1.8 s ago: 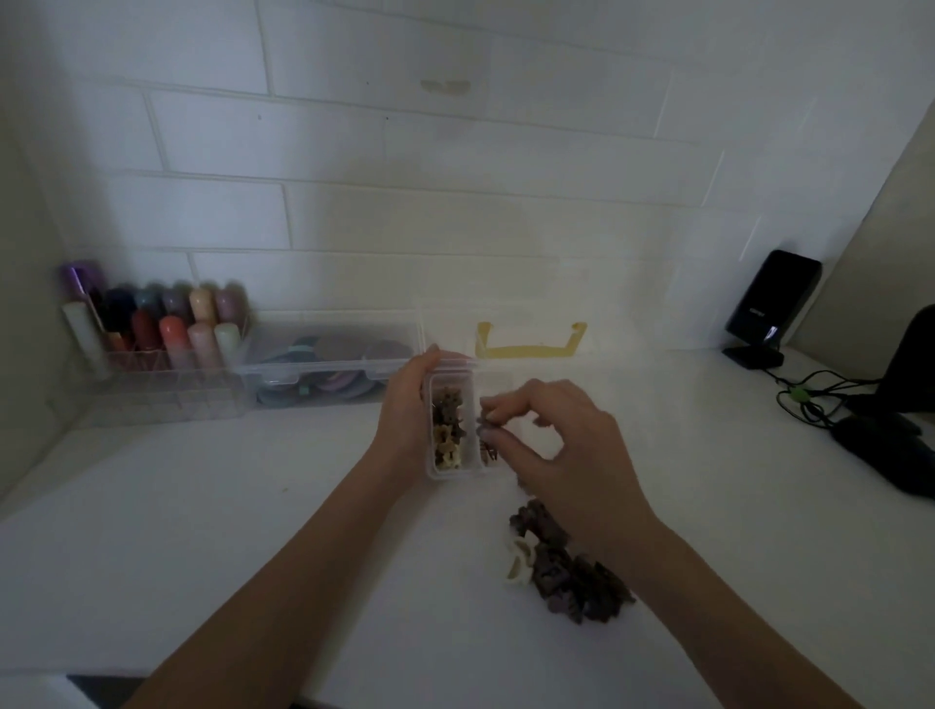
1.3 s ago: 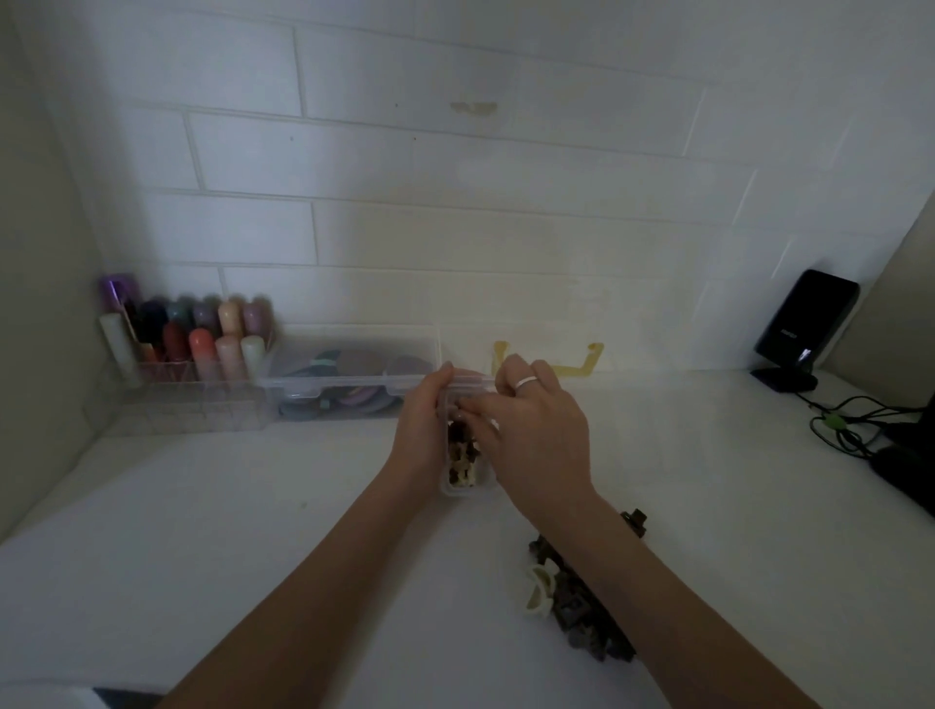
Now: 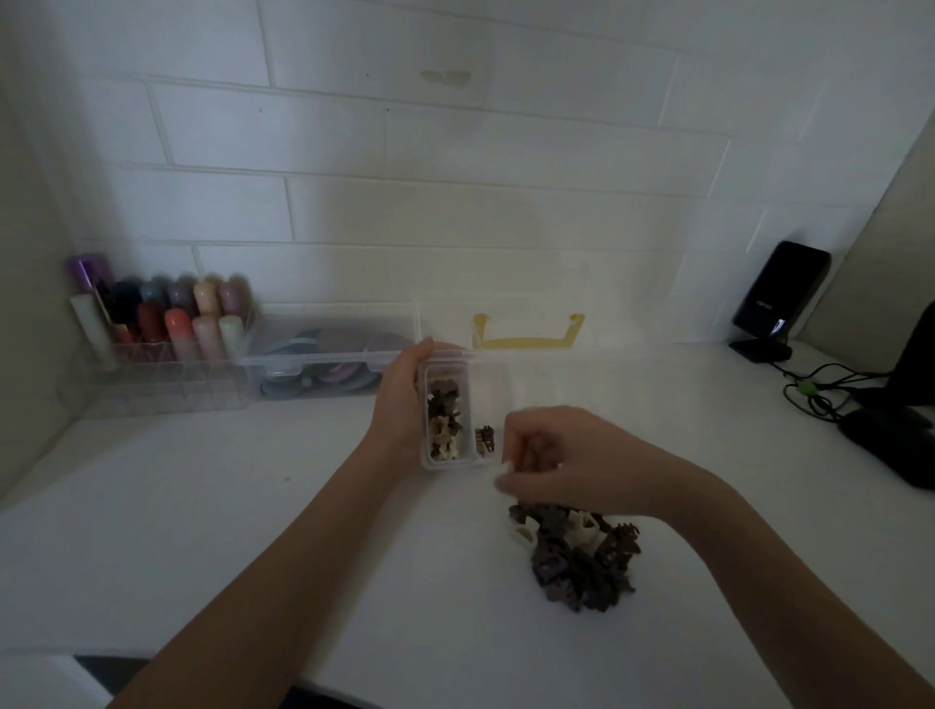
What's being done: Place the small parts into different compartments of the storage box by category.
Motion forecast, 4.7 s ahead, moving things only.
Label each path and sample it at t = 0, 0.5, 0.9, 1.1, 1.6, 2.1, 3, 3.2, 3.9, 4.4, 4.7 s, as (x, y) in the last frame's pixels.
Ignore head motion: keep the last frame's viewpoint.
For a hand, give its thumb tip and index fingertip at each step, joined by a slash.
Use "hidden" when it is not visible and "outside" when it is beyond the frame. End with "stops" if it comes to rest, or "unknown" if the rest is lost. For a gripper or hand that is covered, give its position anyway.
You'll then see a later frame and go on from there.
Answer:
cream arched hair clip: (505, 471) (537, 400) (540, 400) (544, 390) (527, 438) stops
small beige flower hair clip: hidden (530, 472) (530, 472) (530, 472) (530, 472) (526, 470) (464, 421) (460, 415) hidden hidden hidden
right hand: (490, 482)/(513, 474) (541, 393)/(532, 391) (542, 391)/(528, 387) (546, 378)/(537, 373) (529, 424)/(515, 426) (516, 453)/(508, 442) (470, 429)/(483, 443) (490, 452)/(492, 449) (496, 428)/(477, 443) (488, 503)/(461, 484) (490, 509)/(487, 492)

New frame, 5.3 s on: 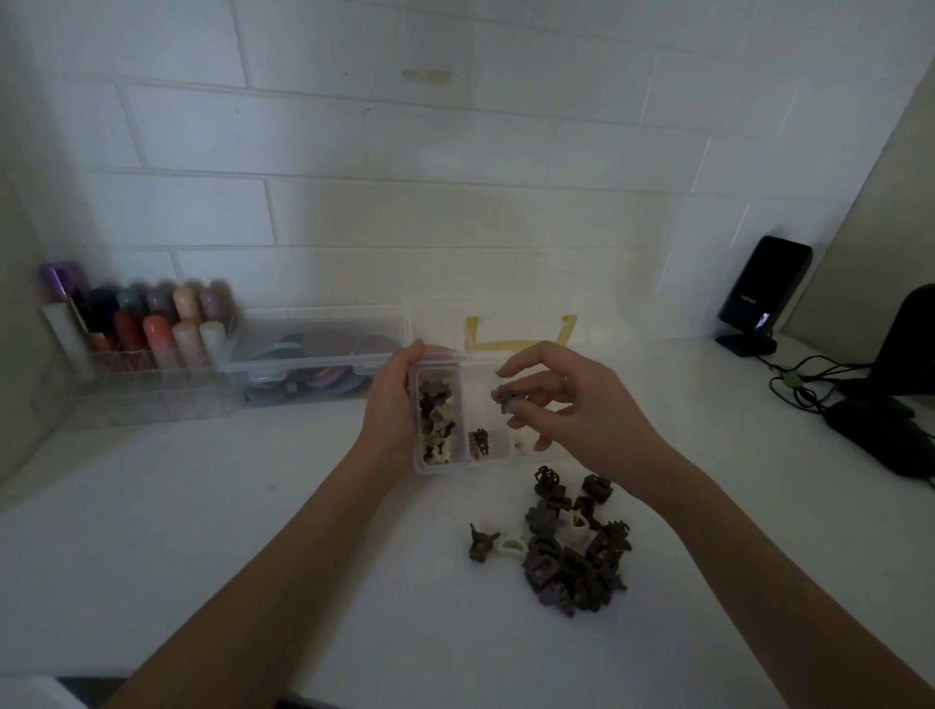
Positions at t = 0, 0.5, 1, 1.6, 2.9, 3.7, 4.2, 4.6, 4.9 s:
taupe arched hair clip: (505, 398) (491, 405) (480, 453) stops
brown butterfly hair clip: (478, 443) (478, 443) (478, 443) (479, 393) hidden (488, 429) stops
gray-brown flower hair clip: (482, 544) (482, 544) (482, 544) (482, 544) (442, 446) (452, 455) stops
cream arched hair clip: (511, 545) (511, 545) (511, 545) (511, 545) (511, 545) (511, 545) (506, 492) (552, 418) (514, 438)
right hand: (512, 400)/(503, 381) (499, 397)/(500, 397) (513, 402)/(494, 407) (507, 429)/(472, 363) (446, 452)/(434, 434) (485, 502)/(484, 487) (485, 501)/(494, 487) (546, 414)/(542, 407) (536, 430)/(499, 414)

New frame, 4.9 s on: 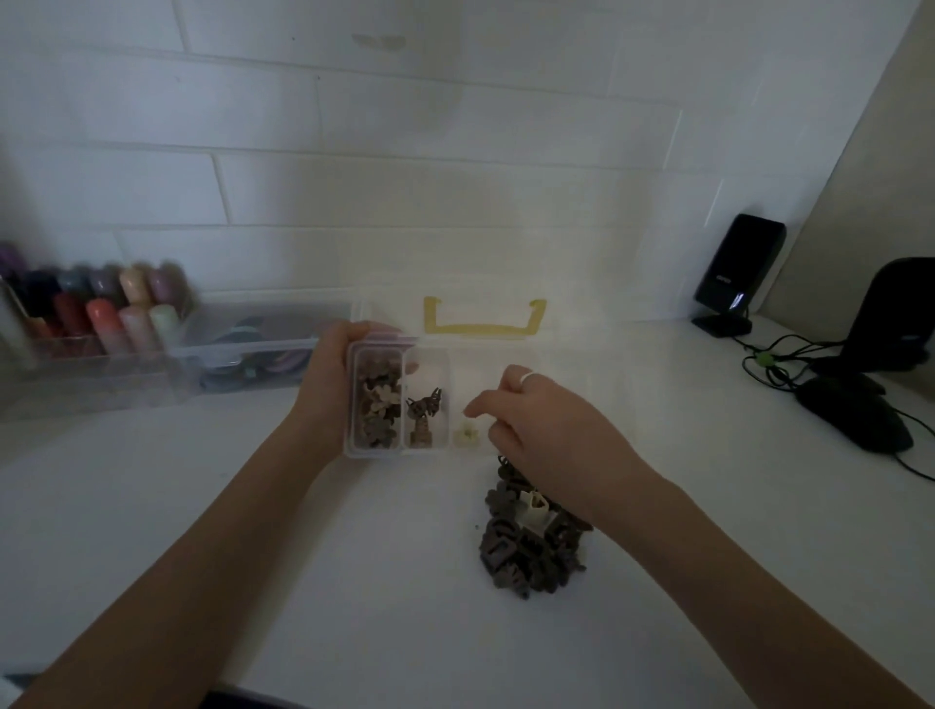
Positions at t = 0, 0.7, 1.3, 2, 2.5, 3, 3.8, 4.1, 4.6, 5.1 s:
cream arched hair clip: (470, 418) hidden hidden (486, 434) (486, 420) (478, 388) hidden hidden hidden hidden
gray-brown flower hair clip: (503, 501) (503, 501) (503, 501) (503, 501) (503, 501) (503, 501) (494, 497) (449, 438) (402, 387) (398, 400)
left hand: (377, 327)/(400, 344) (387, 329)/(408, 342) (387, 329)/(412, 347) (395, 331)/(416, 348) (393, 328)/(418, 347) (388, 324)/(417, 344) (391, 327)/(411, 349) (392, 326)/(414, 351) (395, 321)/(424, 344) (400, 317)/(421, 353)
right hand: (495, 410)/(459, 394) (513, 376)/(477, 381) (473, 406)/(468, 388) (484, 428)/(477, 415) (483, 399)/(481, 407) (480, 383)/(446, 372) (482, 484)/(476, 473) (456, 436)/(468, 433) (407, 378)/(417, 384) (398, 408)/(401, 381)

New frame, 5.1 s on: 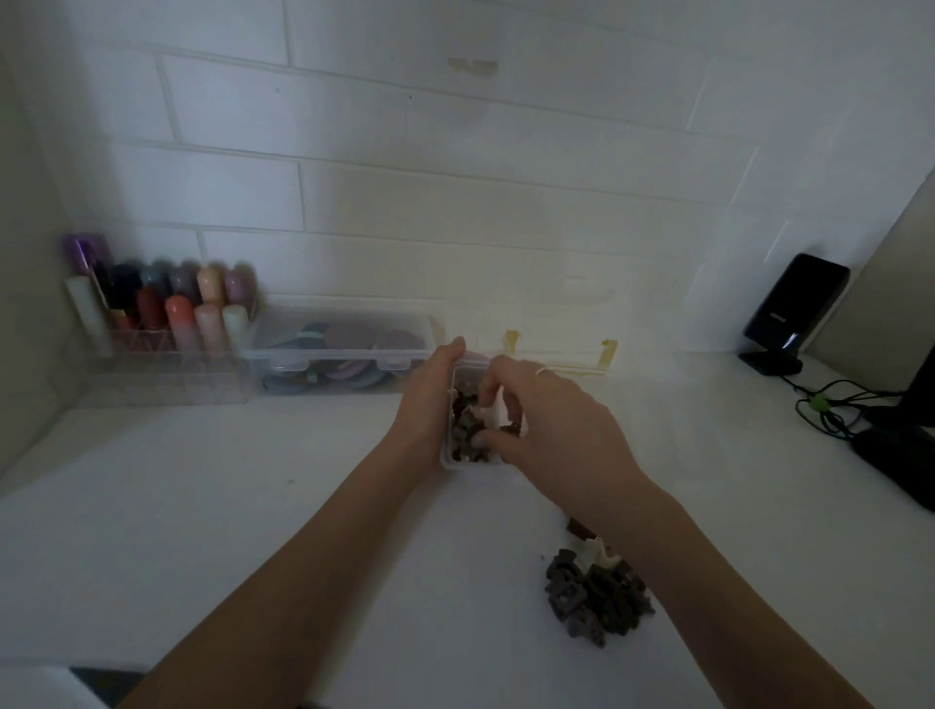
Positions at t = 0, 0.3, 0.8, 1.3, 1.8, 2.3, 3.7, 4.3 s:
dark brown square hair clip: hidden hidden hidden (629, 514) (629, 514) (620, 490) (588, 464) (588, 464)
cream square hair clip: (595, 554) (595, 554) (595, 554) (595, 554) (595, 554) (595, 554) (595, 554) (586, 533)
left hand: (472, 338)/(486, 374) (466, 341)/(485, 376) (468, 341)/(490, 371) (464, 339)/(490, 363) (461, 340)/(486, 359) (464, 349)/(472, 375) (454, 343)/(472, 367) (455, 346)/(465, 373)
right hand: (472, 432)/(479, 406) (463, 424)/(450, 418) (453, 431)/(458, 429) (529, 424)/(519, 426) (643, 499)/(605, 480) (622, 505)/(615, 479) (602, 552)/(559, 508) (603, 536)/(591, 494)

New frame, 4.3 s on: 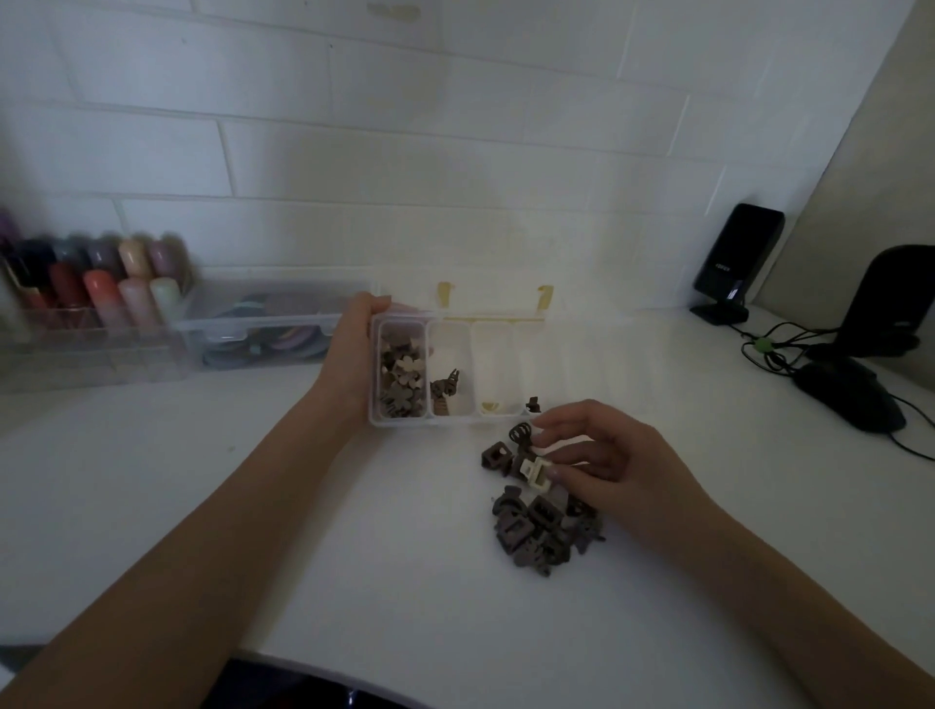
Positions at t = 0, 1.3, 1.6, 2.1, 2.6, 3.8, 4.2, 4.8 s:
clear compartment box with yellow handle: (491, 361) (510, 371) stops
cream square hair clip: (536, 472) (554, 411) stops
brown square hair clip: hidden (524, 471) (524, 471) (524, 465) (563, 406) (542, 396) stops
brown square hair clip: (497, 458) (497, 458) (497, 458) (497, 458) (497, 458) (497, 458) (498, 458) (520, 478)
left hand: (396, 301)/(406, 326) (409, 308)/(428, 329) (407, 305)/(424, 329) (406, 306)/(413, 328) stops
right hand: (552, 473)/(536, 431) (565, 404)/(547, 389) (534, 452)/(512, 440) (513, 474)/(502, 452) (563, 422)/(574, 409) (566, 420)/(553, 418) (523, 470)/(470, 432) (504, 468)/(502, 448)

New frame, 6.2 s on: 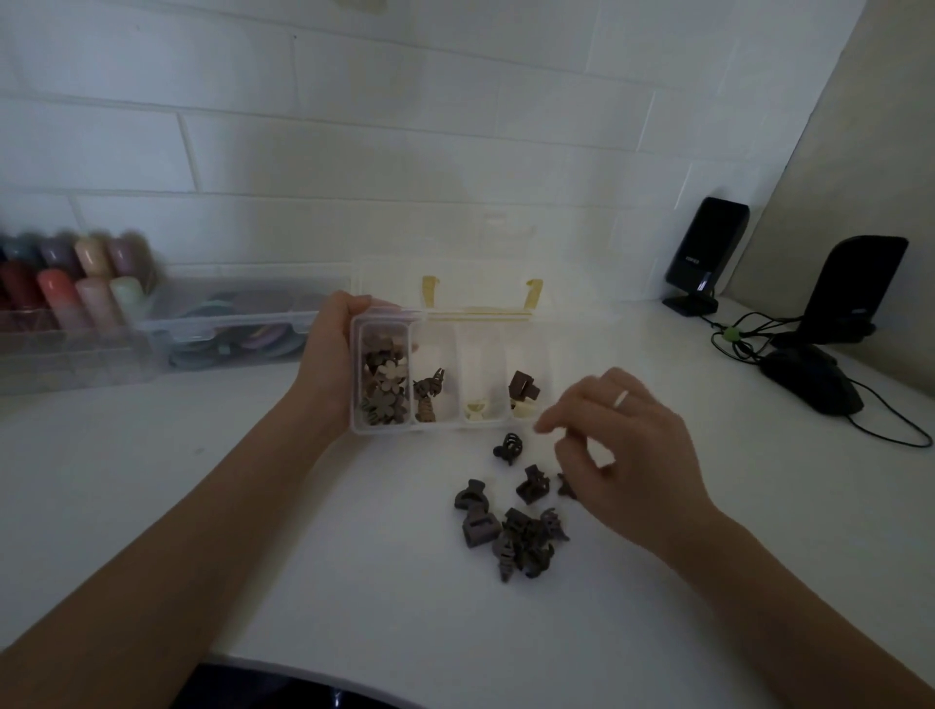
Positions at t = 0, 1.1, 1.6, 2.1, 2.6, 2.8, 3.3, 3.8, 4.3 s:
clear compartment box with yellow handle: (479, 363) (485, 365) (496, 371) (497, 371) (485, 365) (486, 364) (465, 361) stops
dark brown square hair clip: (533, 484) (548, 389) (546, 410) hidden hidden hidden hidden hidden hidden
black looped hair clip: (508, 447) (508, 447) (508, 447) (508, 447) (508, 447) (509, 461) (584, 380) (549, 409) (547, 408)
reddish-brown claw hair clip: (565, 485) (565, 485) (565, 485) (565, 485) (565, 485) (565, 485) (565, 485) (565, 485) (571, 467)
left hand: (377, 303)/(392, 321) (383, 306)/(396, 323) (393, 307)/(413, 329) (395, 309)/(414, 327) (383, 307)/(395, 323) (383, 306)/(397, 322) (361, 301)/(387, 316) stops
right hand: (570, 418)/(542, 422) (551, 402)/(562, 381) (595, 393)/(554, 394) (591, 413)/(546, 367) (529, 468)/(500, 444) (509, 478)/(505, 463) (585, 391)/(583, 367) (558, 401)/(550, 404) (534, 462)/(555, 463)

